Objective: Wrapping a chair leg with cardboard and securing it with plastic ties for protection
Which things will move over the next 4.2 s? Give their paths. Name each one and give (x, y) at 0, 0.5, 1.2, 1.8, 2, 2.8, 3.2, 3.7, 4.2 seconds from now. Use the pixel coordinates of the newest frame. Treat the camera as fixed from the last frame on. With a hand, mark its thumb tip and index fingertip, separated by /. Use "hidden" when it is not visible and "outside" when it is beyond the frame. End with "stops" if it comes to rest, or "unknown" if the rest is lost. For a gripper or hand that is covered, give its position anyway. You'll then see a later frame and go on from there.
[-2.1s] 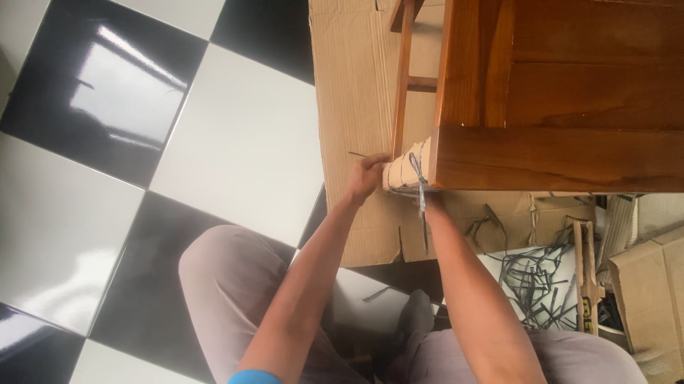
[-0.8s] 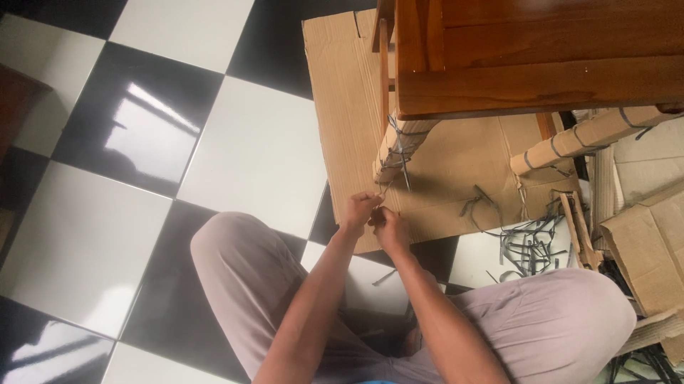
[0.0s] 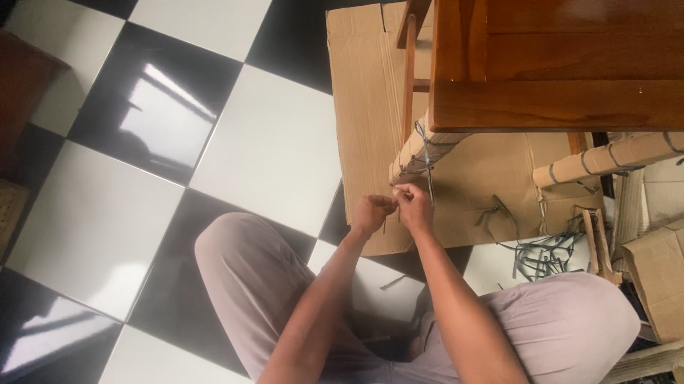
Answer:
short gray plastic tie: (393, 194) (392, 188) (391, 189) (393, 192) (389, 188) (388, 181) (386, 180) (390, 193) (389, 191)
left hand: (395, 207)/(394, 204) (388, 191)/(386, 190) (377, 178)/(392, 182) (389, 203)/(394, 192) (385, 195)/(386, 193) (380, 174)/(377, 179) (376, 173)/(377, 178) (391, 195)/(391, 200) (389, 207)/(391, 204)
right hand: (394, 193)/(394, 189) (397, 197)/(393, 195) (395, 192)/(391, 194) (395, 198)/(392, 198) (395, 199)/(393, 190) (400, 201)/(398, 193) (398, 206)/(395, 199) (384, 220)/(382, 210) (388, 193)/(392, 194)

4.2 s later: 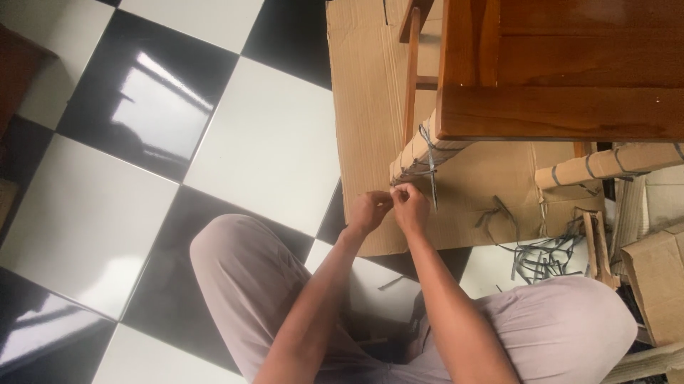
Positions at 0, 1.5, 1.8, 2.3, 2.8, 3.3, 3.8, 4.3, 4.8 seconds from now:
short gray plastic tie: (392, 189) (396, 185) (395, 184) (394, 187) (393, 188) (391, 189) (414, 172) stops
curved dark plastic tie: (486, 220) (486, 220) (486, 220) (486, 220) (486, 220) (486, 220) (486, 220) (486, 220) (493, 238)
left hand: (392, 205)/(394, 201) (390, 190)/(390, 192) (391, 189)/(391, 192) (387, 193)/(389, 188) (386, 193)/(387, 192) (384, 192)/(382, 194) (378, 191)/(376, 188) (390, 193)/(388, 190) (395, 217)/(396, 212)
right hand: (392, 190)/(395, 192) (398, 193)/(395, 194) (398, 196)/(398, 191) (395, 196)/(391, 192) (397, 200)/(396, 196) (395, 195)/(394, 197) (447, 188)/(442, 191) (453, 219)/(461, 212) (482, 241)/(483, 250)

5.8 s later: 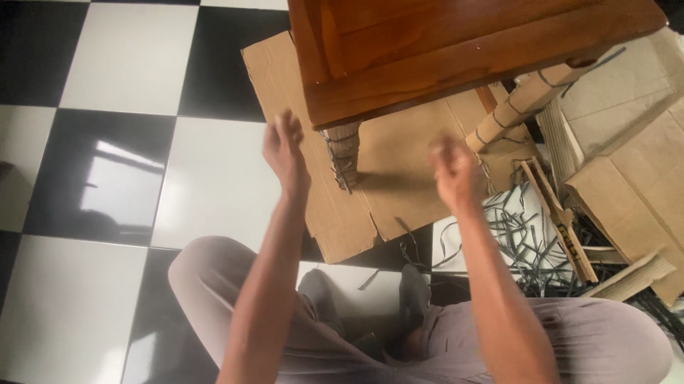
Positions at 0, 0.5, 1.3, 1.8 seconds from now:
wooden chair: (454, 53) (458, 43) (435, 34) (413, 31)
left hand: (279, 115)/(288, 113) (311, 19)/(321, 28) (299, 3)/outside (314, 8)/outside
right hand: (441, 142)/(433, 155) (415, 79)/(488, 82) (396, 57)/(473, 56) (443, 34)/(483, 41)

